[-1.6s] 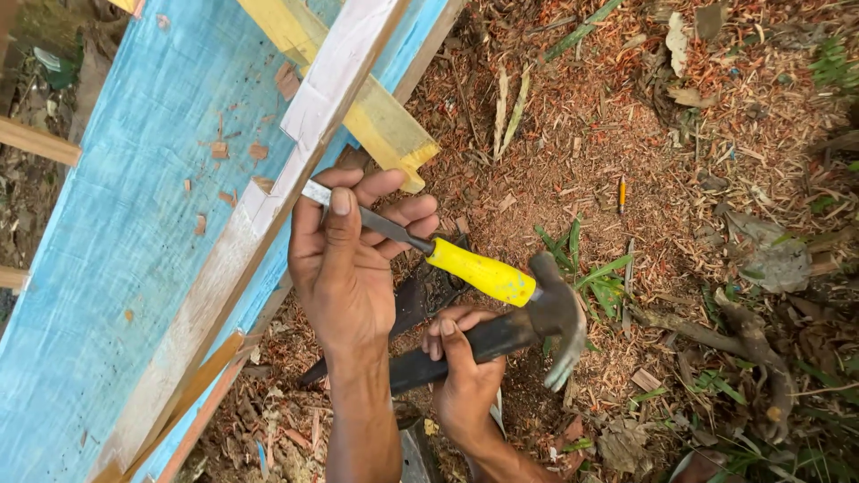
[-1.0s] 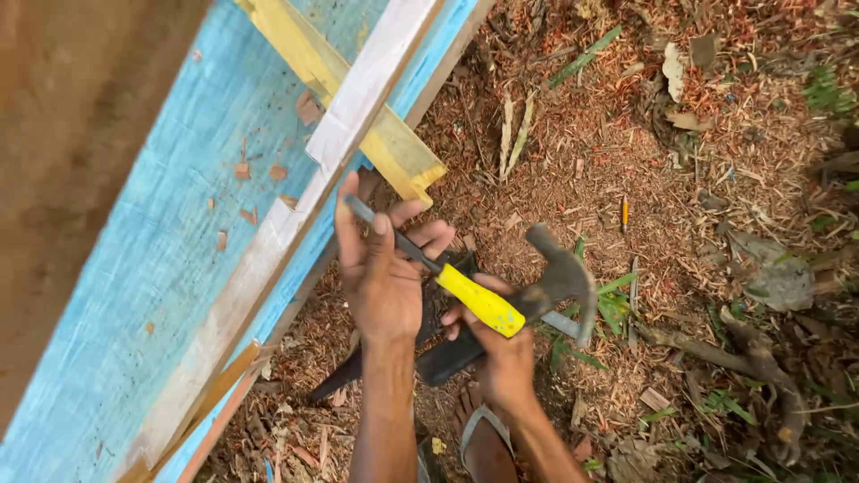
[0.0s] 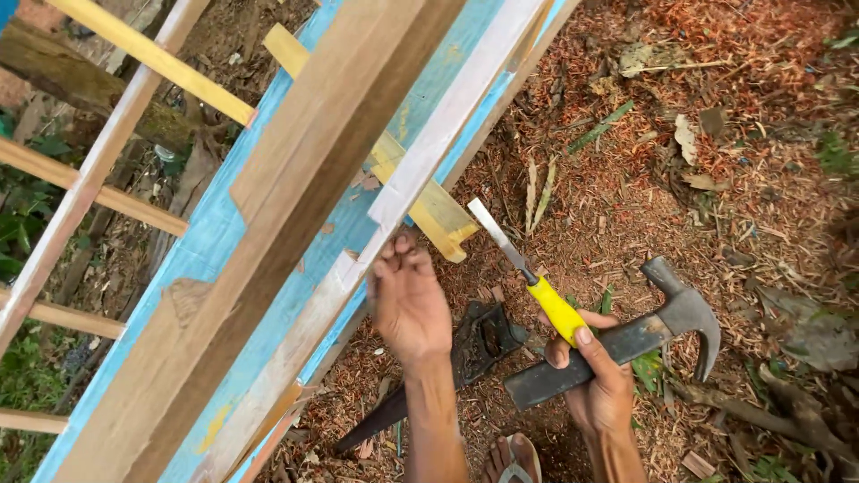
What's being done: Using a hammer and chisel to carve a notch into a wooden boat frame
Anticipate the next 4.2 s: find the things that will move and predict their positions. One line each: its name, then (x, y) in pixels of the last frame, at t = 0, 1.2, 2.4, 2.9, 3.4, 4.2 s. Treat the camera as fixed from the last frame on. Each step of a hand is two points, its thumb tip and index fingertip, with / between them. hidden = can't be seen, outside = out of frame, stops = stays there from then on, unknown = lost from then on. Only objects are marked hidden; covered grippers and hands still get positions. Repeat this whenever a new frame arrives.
yellow-handled chisel: (533, 282) (534, 285) (516, 299) (479, 284) (458, 258) (453, 256)
black-handled claw hammer: (631, 341) (656, 349) (651, 363) (598, 334) (571, 334) (587, 331)
left hand: (387, 270)/(384, 267) (397, 248)/(385, 238) (429, 271)/(442, 242) (437, 259)/(426, 231) (421, 243)/(408, 215) (415, 245)/(413, 229)
right hand: (578, 335)/(580, 314) (587, 342)/(592, 320) (578, 355)/(581, 332) (567, 331)/(556, 315) (537, 343)/(539, 326) (541, 345)/(542, 330)

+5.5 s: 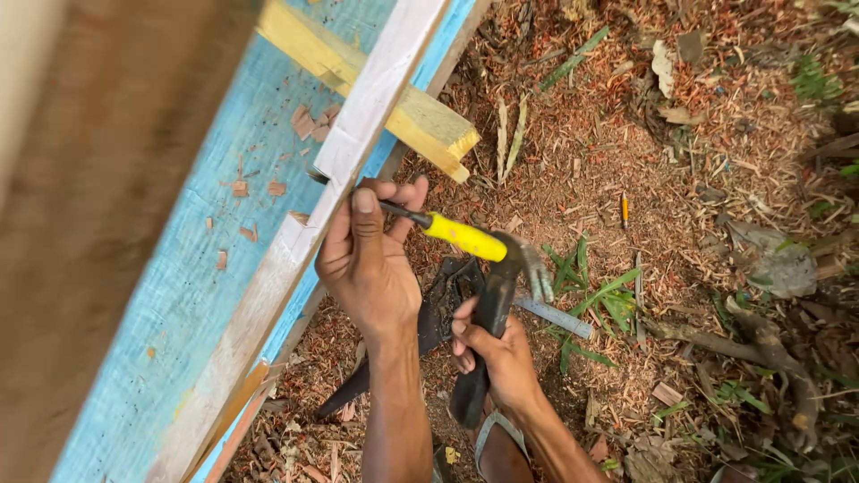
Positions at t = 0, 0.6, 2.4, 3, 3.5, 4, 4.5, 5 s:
yellow-handled chisel: (424, 221) (550, 240) hidden outside outside outside outside outside
black-handled claw hammer: (493, 309) (657, 289) hidden hidden hidden outside hidden hidden
left hand: (370, 204)/(378, 198) (403, 231)/(390, 197) unknown
right hand: (460, 328)/(459, 320) (616, 276)/(606, 273) unknown

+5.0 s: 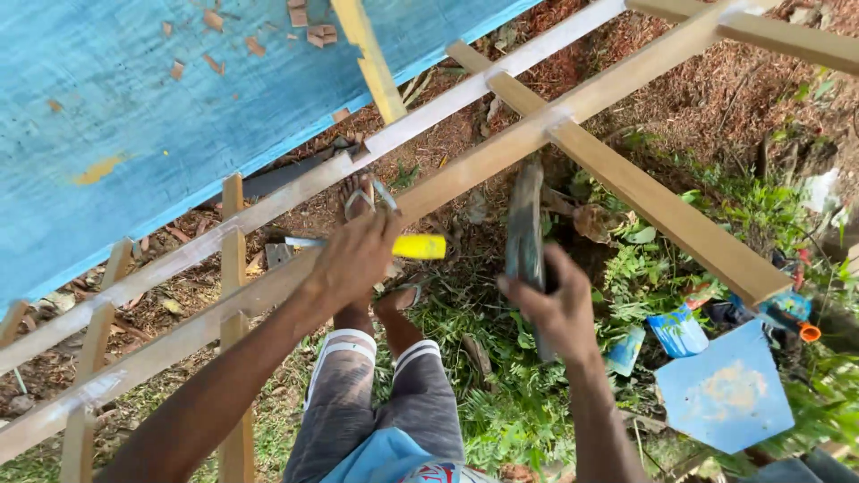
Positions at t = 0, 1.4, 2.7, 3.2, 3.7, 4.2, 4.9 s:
yellow-handled chisel: (383, 246) (416, 279) (411, 279) (412, 290) (409, 275) (410, 279) (420, 278)
black-handled claw hammer: (526, 255) (477, 372) (467, 366) (480, 374) (467, 372) (463, 350) (472, 347)
left hand: (390, 255)/(395, 233) (441, 293)/(430, 293) (439, 293)/(426, 292) (439, 298)/(422, 299) (438, 286)/(420, 293) (438, 291)/(422, 291) (445, 289)/(434, 290)
right hand: (500, 287)/(517, 268) (460, 356)/(462, 351) (444, 343)/(458, 360) (452, 349)/(465, 361) (439, 355)/(460, 369) (457, 352)/(464, 356) (459, 353)/(475, 364)

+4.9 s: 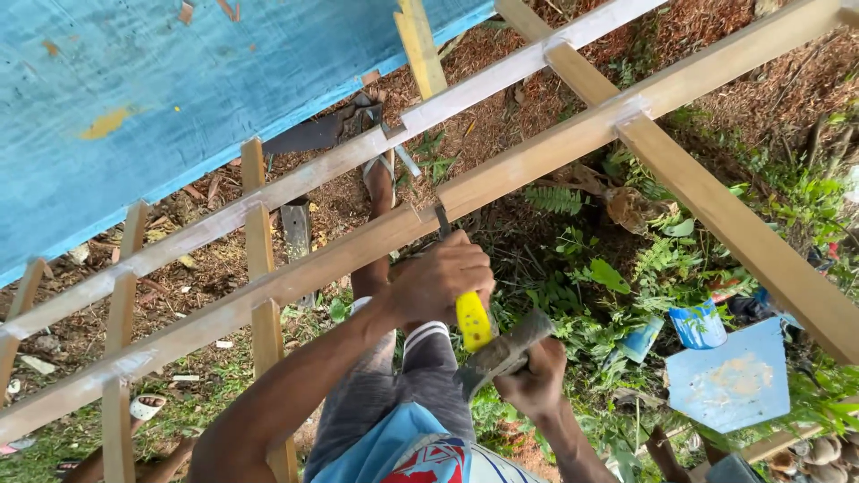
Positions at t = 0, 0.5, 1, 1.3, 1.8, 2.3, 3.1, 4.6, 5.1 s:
yellow-handled chisel: (463, 284) (456, 273) (363, 142) (394, 168) (448, 187) (414, 194) (402, 188) (389, 169) (387, 168)
black-handled claw hammer: (511, 356) (501, 349) (528, 305) (510, 284) (529, 277) (506, 293) (480, 283) (440, 259) (442, 254)
left hand: (489, 298)/(478, 299) (485, 287)/(469, 288) (383, 135)/(383, 130) (379, 163)/(400, 132) (471, 202)/(471, 198) (448, 226)/(442, 216) (432, 223)/(423, 215) (426, 180)/(404, 191) (422, 184)/(403, 194)
right hand: (498, 360)/(514, 373) (497, 354)/(503, 361) (502, 314)/(511, 314) (488, 297)/(500, 295) (504, 297)/(511, 291) (477, 306)/(485, 304) (464, 297)/(473, 287) (436, 265)/(448, 258) (436, 263)/(450, 251)

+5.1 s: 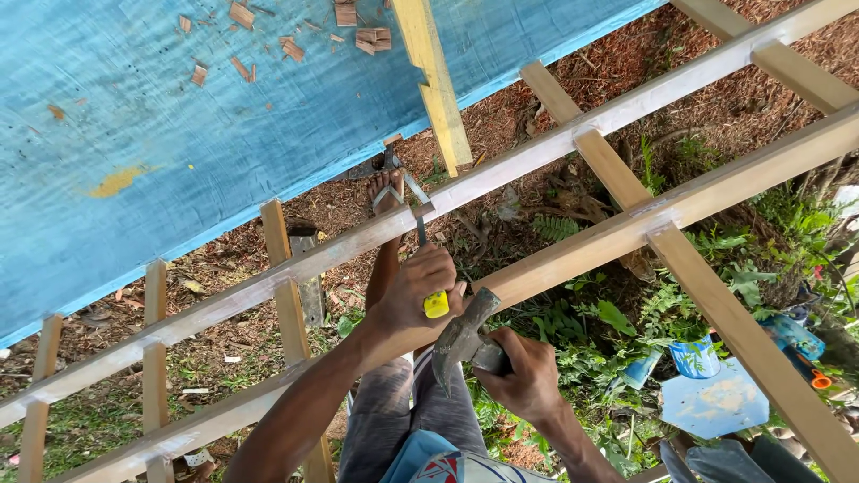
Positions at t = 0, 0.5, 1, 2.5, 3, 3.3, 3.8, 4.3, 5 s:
yellow-handled chisel: (428, 270) (427, 259) (432, 268) (425, 247) (434, 269) (434, 268) (430, 258) stops
black-handled claw hammer: (481, 350) (467, 336) (477, 337) (463, 313) (476, 337) (476, 343) (463, 319) (471, 341) (467, 318)
left hand: (463, 286)/(444, 297) (466, 291)/(449, 285) (474, 305)/(448, 298) (465, 289)/(448, 282) (467, 305)/(448, 301) (470, 305)/(449, 302) (461, 282)/(448, 283) (468, 291)/(451, 284) (464, 277)/(444, 280)
right hand: (475, 358)/(489, 349) (466, 331)/(481, 333) (482, 341)/(490, 341) (474, 327)/(482, 317) (467, 342)/(490, 342) (458, 355)/(487, 350) (472, 328)/(480, 324) (464, 341)/(480, 336) (476, 329)/(481, 322)

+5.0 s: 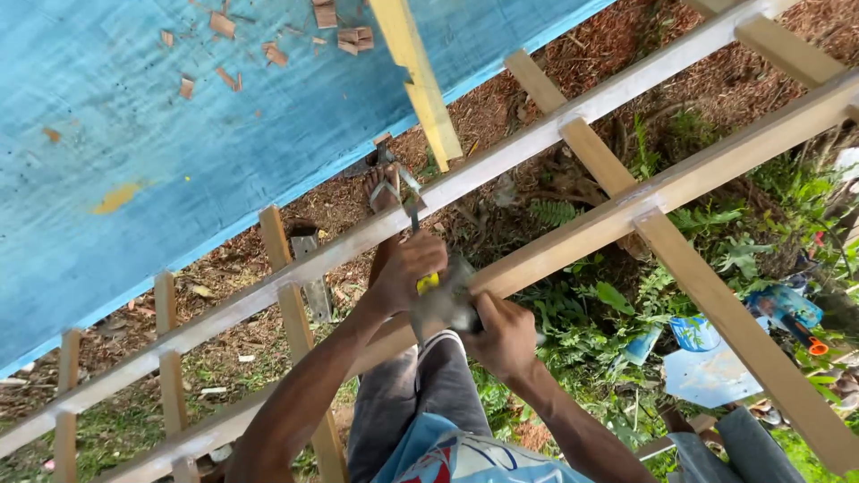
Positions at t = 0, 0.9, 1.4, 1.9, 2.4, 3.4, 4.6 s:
yellow-handled chisel: (421, 255) (418, 254) (418, 250) (410, 236) (414, 252) (422, 256) (429, 257)
black-handled claw hammer: (459, 310) (463, 330) (459, 317) (451, 310) (462, 330) (458, 332) (455, 330)
left hand: (453, 272)/(435, 276) (451, 278)/(436, 282) (439, 302)/(436, 283) (448, 271)/(442, 266) (443, 275)/(425, 281) (455, 285)/(437, 285) (460, 281)/(445, 282)
right hand: (469, 320)/(473, 313) (466, 331)/(471, 326) (456, 323)/(463, 319) (457, 323)/(469, 309) (452, 331)/(472, 333) (461, 332)/(472, 335) (457, 338)/(464, 328)

